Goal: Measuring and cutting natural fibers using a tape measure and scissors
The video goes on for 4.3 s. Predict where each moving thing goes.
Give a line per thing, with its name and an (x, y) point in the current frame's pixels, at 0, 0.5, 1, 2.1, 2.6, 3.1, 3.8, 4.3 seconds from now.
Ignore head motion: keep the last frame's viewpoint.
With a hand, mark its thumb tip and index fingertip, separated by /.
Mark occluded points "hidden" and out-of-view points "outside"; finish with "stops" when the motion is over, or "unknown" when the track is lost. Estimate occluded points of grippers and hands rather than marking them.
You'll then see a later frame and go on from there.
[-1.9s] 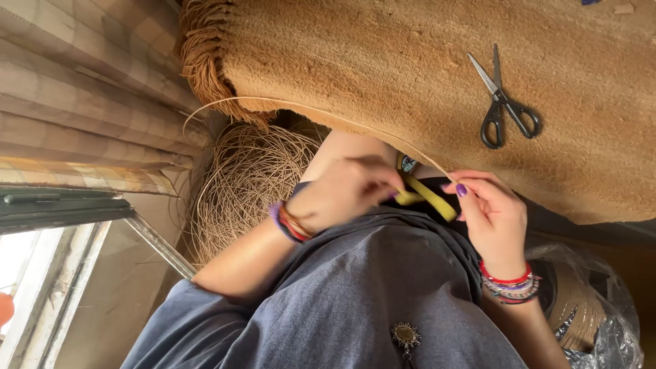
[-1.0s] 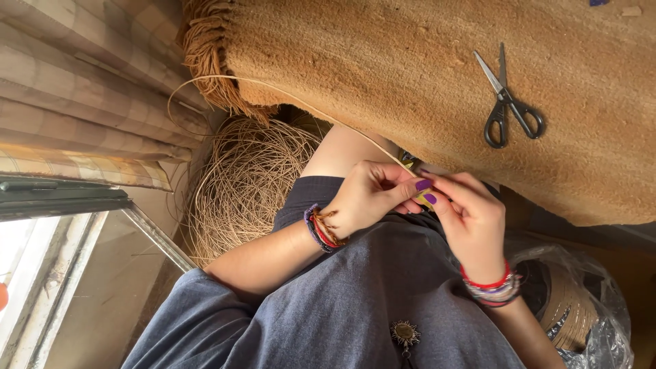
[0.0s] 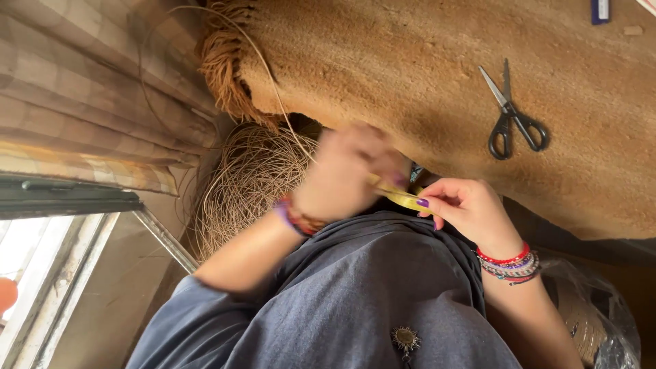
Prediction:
black-handled scissors: (509, 110) (509, 110) (509, 110) (509, 110) (507, 120) (514, 168) (443, 196) (451, 187)
yellow tape measure: (400, 197) (412, 186) (407, 184) (403, 197) (330, 181) (346, 177) stops
tan natural fiber strands: (305, 153) (296, 146) (281, 132) (302, 186) (422, 170) (428, 160) (431, 182) (436, 175)
left hand: (402, 171)/(401, 180) (370, 177)/(377, 170) (345, 166)/(346, 167) (393, 195)/(386, 202) (402, 173)/(409, 172) (411, 164)/(413, 174) (428, 182)/(433, 198) (429, 178)/(418, 203)
right hand: (422, 201)/(418, 206) (451, 204)/(443, 207) (458, 212)/(448, 210) (421, 199)/(416, 188) (506, 156)/(522, 136) (512, 197)/(527, 172) (420, 239)/(422, 209) (440, 221)/(434, 219)

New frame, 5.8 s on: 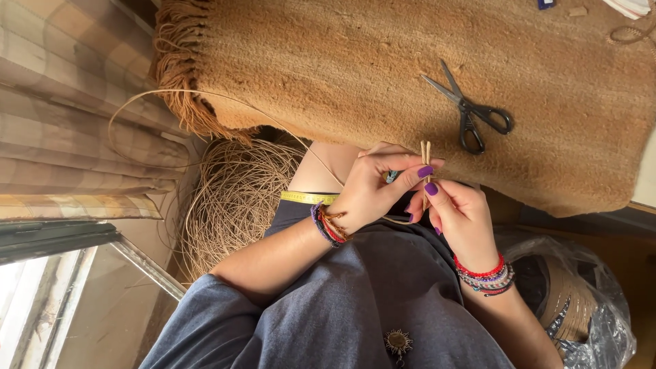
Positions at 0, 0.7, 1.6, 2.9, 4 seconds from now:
tan natural fiber strands: (426, 164) (393, 166) (412, 175) (440, 218) (414, 176)
left hand: (430, 169)/(436, 162) (313, 111)/(324, 106) (315, 158)/(314, 153) (430, 226)/(419, 224) (320, 167)/(319, 165)
right hand: (427, 182)/(411, 206) (492, 221)/(483, 234) (541, 228)/(533, 240) (456, 220)/(448, 223) (506, 218)/(500, 229)

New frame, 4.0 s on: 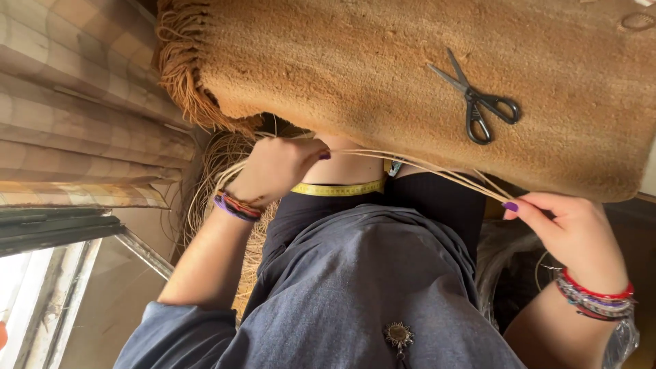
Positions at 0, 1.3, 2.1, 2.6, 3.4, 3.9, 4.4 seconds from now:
black-handled scissors: (472, 94) (472, 94) (472, 94) (472, 94) (472, 94) (472, 94) (487, 119)
tan natural fiber strands: (420, 164) (420, 178) (419, 193) (390, 164) (421, 191) (423, 185) (383, 157)
left hand: (326, 155)/(325, 153) (342, 172)/(360, 164) (373, 192)/(362, 192) (296, 151)/(283, 152) (383, 192)/(376, 198) (411, 186)/(405, 200) (365, 165)/(363, 183)
right hand: (514, 206)/(508, 217) (490, 202)/(482, 205) (470, 209)/(462, 214) (483, 197)/(475, 208) (465, 200)/(458, 205) (435, 181)/(422, 170) (497, 151)/(502, 126)

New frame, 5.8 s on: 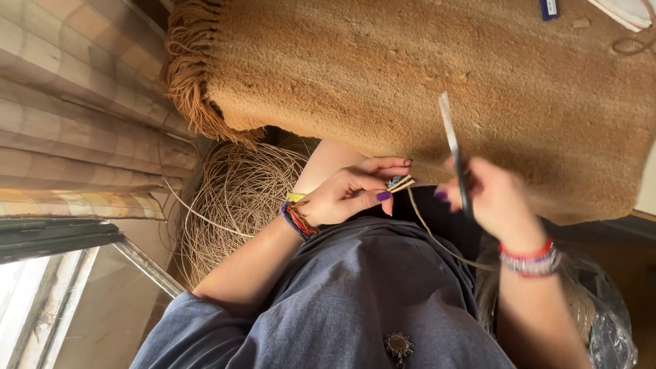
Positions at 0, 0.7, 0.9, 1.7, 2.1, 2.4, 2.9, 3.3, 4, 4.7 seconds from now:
black-handled scissors: (457, 159) (447, 124) stops
tan natural fiber strands: (400, 184) (411, 163) (409, 160) (409, 141) (411, 143) (383, 153) (337, 205) (421, 192) (424, 192) (428, 206)
left hand: (388, 197)/(393, 211) (399, 174)/(406, 192) (399, 171)/(410, 187) (405, 149)/(422, 151) (404, 150)/(419, 153) (345, 115)/(370, 121) (442, 228)/(450, 182) (334, 179)/(357, 174) (362, 182)/(366, 184) (383, 203)/(408, 185)
right hand: (444, 192)/(447, 171) (441, 173)/(451, 148) (414, 186)/(417, 182) (411, 181)/(399, 182) (409, 176)/(401, 164) (415, 186)/(408, 205) (431, 218)/(433, 226) (499, 223)/(506, 237) (494, 212)/(480, 221) (469, 216)/(454, 219)

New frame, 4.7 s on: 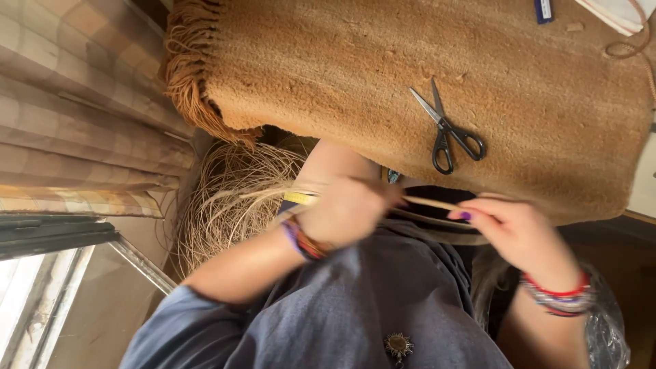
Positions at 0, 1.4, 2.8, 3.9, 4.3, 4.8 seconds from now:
tan natural fiber strands: (427, 203) (332, 205) (258, 190) (403, 186) (326, 200) (392, 185)
left hand: (384, 200)/(409, 182) (444, 222)/(424, 208) (442, 226)/(429, 201) (334, 177)/(337, 173) (420, 215)/(418, 196) (317, 170)/(325, 164)
right hand: (468, 214)/(453, 216) (443, 213)/(439, 213) (441, 207)/(442, 215) (476, 212)/(467, 218) (425, 206)/(419, 207) (461, 211)/(453, 218)

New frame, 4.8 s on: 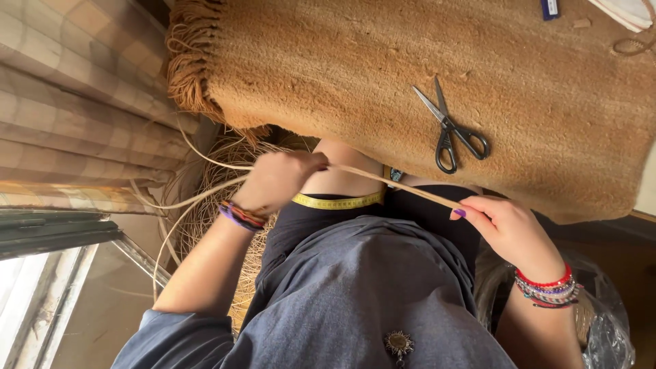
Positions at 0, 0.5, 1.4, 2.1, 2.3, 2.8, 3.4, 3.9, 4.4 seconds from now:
black-handled scissors: (447, 122) (447, 122) (448, 214) (422, 201) (426, 203) (450, 123) (450, 115) stops
tan natural fiber strands: (395, 184) (318, 217) (383, 166) (404, 204) (407, 202) (394, 179) (370, 123) (401, 133) (411, 141)
left hand: (319, 169)/(327, 164) (414, 218)/(411, 209) (372, 173)/(366, 192) (401, 211)/(399, 226) (398, 209)/(394, 227) (384, 187)/(388, 205) (369, 132)/(387, 139) (400, 140)/(417, 141) (411, 145)/(427, 150)
right hand: (464, 211)/(456, 218) (425, 206)/(423, 210) (452, 246)/(435, 229) (419, 233)/(413, 226) (428, 232)/(421, 235) (459, 153)/(472, 112) (410, 182)/(402, 189) (409, 175)/(400, 179) (410, 169)/(394, 182)

